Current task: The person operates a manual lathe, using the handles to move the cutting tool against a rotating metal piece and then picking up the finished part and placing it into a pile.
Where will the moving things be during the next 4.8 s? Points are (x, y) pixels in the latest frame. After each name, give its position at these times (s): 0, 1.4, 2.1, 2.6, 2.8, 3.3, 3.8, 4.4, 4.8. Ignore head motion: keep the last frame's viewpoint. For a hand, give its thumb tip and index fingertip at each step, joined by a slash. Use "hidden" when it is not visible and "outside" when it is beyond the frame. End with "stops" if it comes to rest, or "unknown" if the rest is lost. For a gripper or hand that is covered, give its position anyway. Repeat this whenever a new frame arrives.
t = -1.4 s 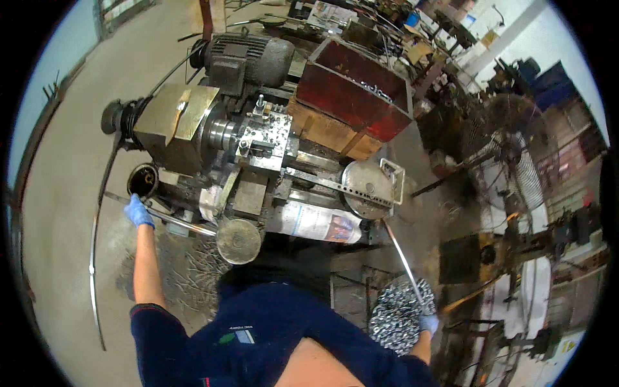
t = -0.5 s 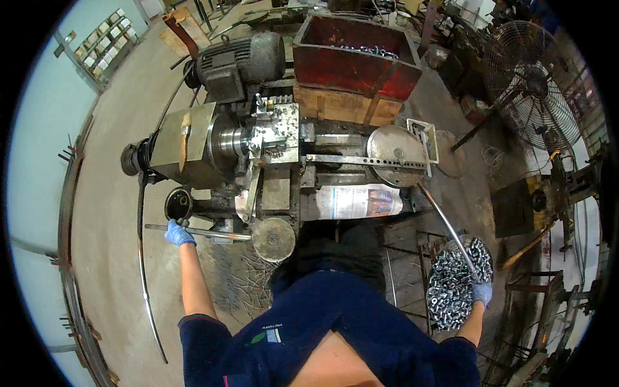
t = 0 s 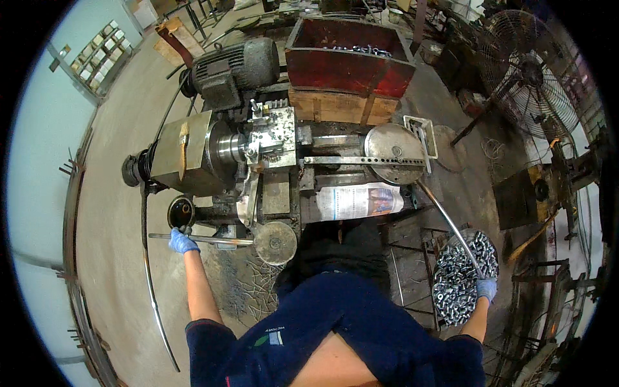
long bent collet lever: (149, 276) (149, 276) (149, 276) (149, 276) (149, 276) (149, 276) (149, 276) (148, 266) (164, 261)
steel feed lever with large disc: (455, 228) (452, 231) (454, 233) (469, 192) (458, 154) (461, 148) stops
left hand: (175, 226)/(178, 225) (174, 226)/(178, 225) (175, 227)/(178, 226) (176, 230)/(180, 230) (179, 228)/(184, 229) (224, 235)/(216, 234) (226, 242)/(221, 240) (151, 271)/(150, 278) (174, 267)/(171, 276)
right hand: (480, 281)/(486, 283) (476, 285)/(483, 288) (463, 267)/(474, 267) (464, 188)/(472, 190) (456, 153)/(467, 145) (430, 205)/(442, 200) (402, 175)/(411, 169) (229, 172)/(239, 155) (234, 167)/(245, 153)

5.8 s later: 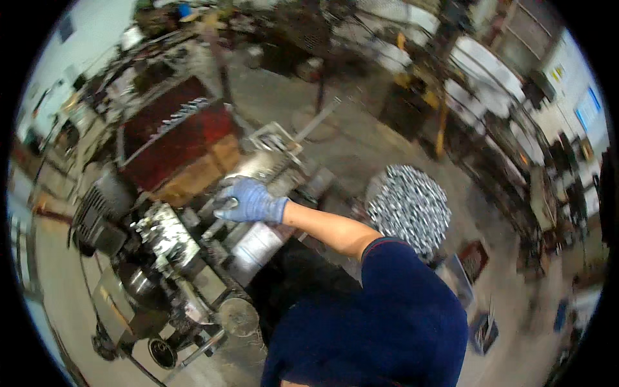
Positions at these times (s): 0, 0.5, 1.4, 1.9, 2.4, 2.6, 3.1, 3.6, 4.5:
long bent collet lever: (150, 377) (149, 379) (149, 382) (151, 386) outside outside outside outside outside
small shiny metal fitting: hidden hidden (370, 186) (364, 186) (239, 269) (237, 282) (184, 292) (157, 265) (158, 260)
left hand: outside outside outside outside (224, 271)/(242, 266) (229, 276)/(236, 282) (175, 338)/(176, 326) outside outside
right hand: (221, 214)/(222, 199) (370, 189)/(379, 188) (368, 185)/(372, 185) (361, 189)/(363, 191) (248, 293)/(241, 283) (242, 302)/(240, 290) (186, 312)/(186, 294) (164, 284)/(163, 267) (158, 292)/(161, 270)

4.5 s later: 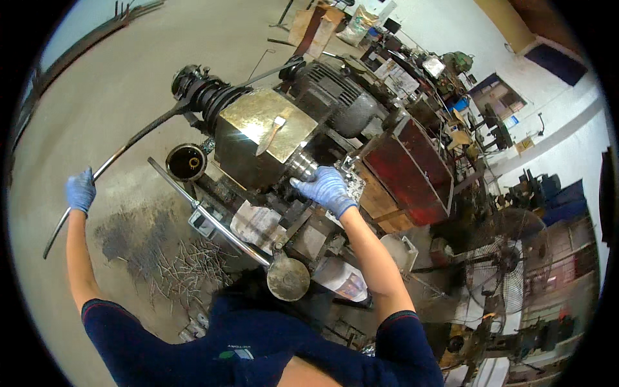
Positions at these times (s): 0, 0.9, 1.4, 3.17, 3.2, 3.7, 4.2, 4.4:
wooden-handled brush: (271, 135) (307, 185) (288, 164) (275, 141) stops
long bent collet lever: (101, 171) (109, 205) stops
steel cross-slide lever with small disc: (205, 214) (205, 214) (205, 214) (189, 212) stops
steel feed lever with large disc: (429, 286) (429, 286) (429, 286) (390, 333) stops
metal lathe tool carriage: (343, 186) (343, 186) (343, 186) (325, 187) stops
left hand: (89, 179)/(88, 176) (314, 192)/(313, 183) (281, 172)/(280, 162) (164, 169)/(166, 180) (170, 167)/(171, 178) (173, 170)/(175, 176) (177, 175)/(178, 179) (177, 175)/(178, 179)
right hand: (293, 182)/(310, 182) (353, 307)/(356, 308) (370, 299)/(372, 300) (392, 375)/(395, 379) (392, 375)/(396, 380) (389, 379)/(393, 384) stops

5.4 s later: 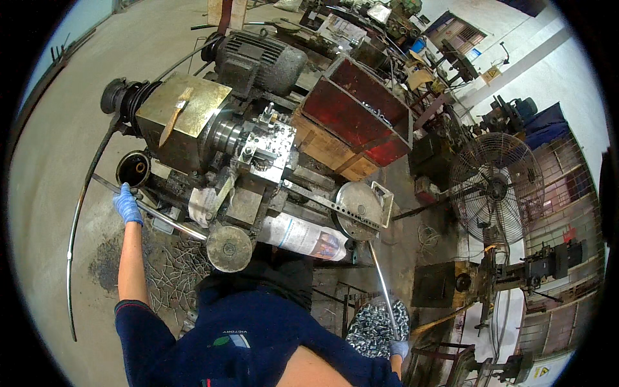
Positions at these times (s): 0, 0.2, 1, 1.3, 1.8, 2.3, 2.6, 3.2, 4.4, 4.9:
long bent collet lever: (73, 230) (73, 230) (73, 230) (73, 230) (73, 230) (73, 230) (73, 230) (73, 230) (82, 207) (99, 197)
steel feed lever with large disc: (385, 290) (386, 290) (384, 292) (384, 293) (381, 294) (385, 286) (410, 249) (409, 228) stops
small shiny metal fitting: (240, 140) (240, 140) (240, 140) (240, 140) (240, 140) (240, 140) (240, 140) (240, 140) (227, 137) (234, 135)
left hand: (125, 182)/(128, 185) (126, 182)/(129, 185) (126, 182)/(129, 183) (126, 182)/(129, 184) (124, 182)/(127, 184) (123, 182)/(127, 185) (123, 189)/(125, 192) (160, 212)/(151, 208) (85, 211)/(81, 226) (105, 202)/(100, 208)
right hand: (393, 340)/(400, 344) (392, 341)/(400, 344) (390, 344)/(399, 348) (387, 344)/(396, 349) (386, 343)/(394, 349) (384, 299)/(389, 302) (412, 251)/(420, 250) (366, 266)/(375, 266) (214, 154)/(228, 145) (222, 149)/(238, 143)

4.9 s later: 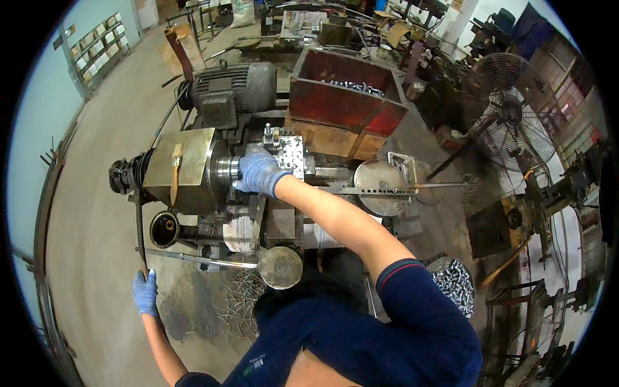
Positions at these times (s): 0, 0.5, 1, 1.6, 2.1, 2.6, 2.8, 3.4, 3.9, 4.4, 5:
long bent collet lever: (145, 269) (142, 256) (139, 257) (136, 259) (141, 263) (149, 292) (149, 289) (150, 304) (113, 293) (131, 298) (129, 306)
small shiny metal fitting: (243, 168) (361, 82) hidden hidden hidden hidden hidden hidden hidden hidden hidden
small shiny metal fitting: hidden hidden hidden (440, 271) (413, 216) (250, 172) (247, 172) (234, 171) (237, 174) (243, 170) (245, 172)
left hand: (152, 271)/(150, 277) (147, 262)/(144, 273) (143, 260)/(145, 271) (139, 262)/(137, 270) (148, 263)/(145, 270) (159, 297)/(149, 296) (157, 294)/(146, 293) (159, 309)/(152, 311) (112, 307)/(111, 306) (134, 305)/(132, 307) (185, 190)/(168, 175)
right hand: (238, 184)/(250, 172) (340, 103)/(350, 85) (405, 243)/(412, 236) (436, 273)/(445, 274) (413, 225)/(415, 214) (250, 194)/(256, 175) (247, 194)/(253, 178) (225, 188)/(230, 172) (227, 194)/(231, 179) (233, 190)/(240, 173) (357, 249)/(363, 246)

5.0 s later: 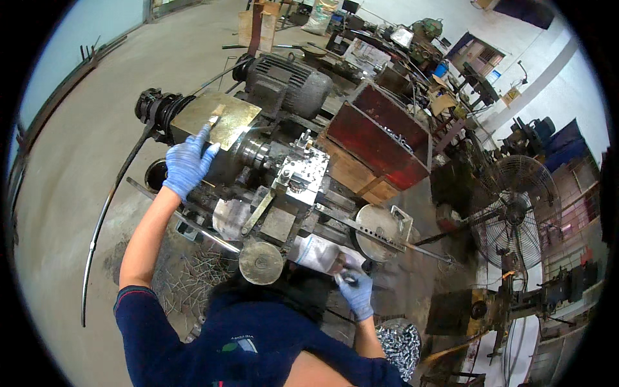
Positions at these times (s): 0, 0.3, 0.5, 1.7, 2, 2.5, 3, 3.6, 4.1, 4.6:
wooden-handled brush: (210, 124) (263, 166) (266, 176) (223, 134) (219, 127) (225, 130) stops
steel feed lever with large disc: (430, 253) (430, 253) (430, 253) (430, 253) (430, 253) (430, 253) (425, 253) (421, 291) (405, 306) (404, 307)
left hand: (214, 147)/(207, 124) (264, 175)/(264, 164) (268, 181)/(267, 175) (226, 141)/(226, 128) (209, 142)/(206, 126) (179, 230)/(173, 229) (166, 223)/(162, 216) (138, 181)/(142, 190) (149, 181)/(153, 188) (151, 181)/(153, 185)
right hand: (337, 277)/(343, 277) (346, 288)/(349, 288) (345, 284)/(349, 285) (357, 284)/(361, 283) (385, 269)/(390, 270) (402, 269)/(406, 272) (413, 260)/(424, 254) (411, 285)/(419, 287) (410, 346)/(416, 351) (410, 346)/(416, 339)

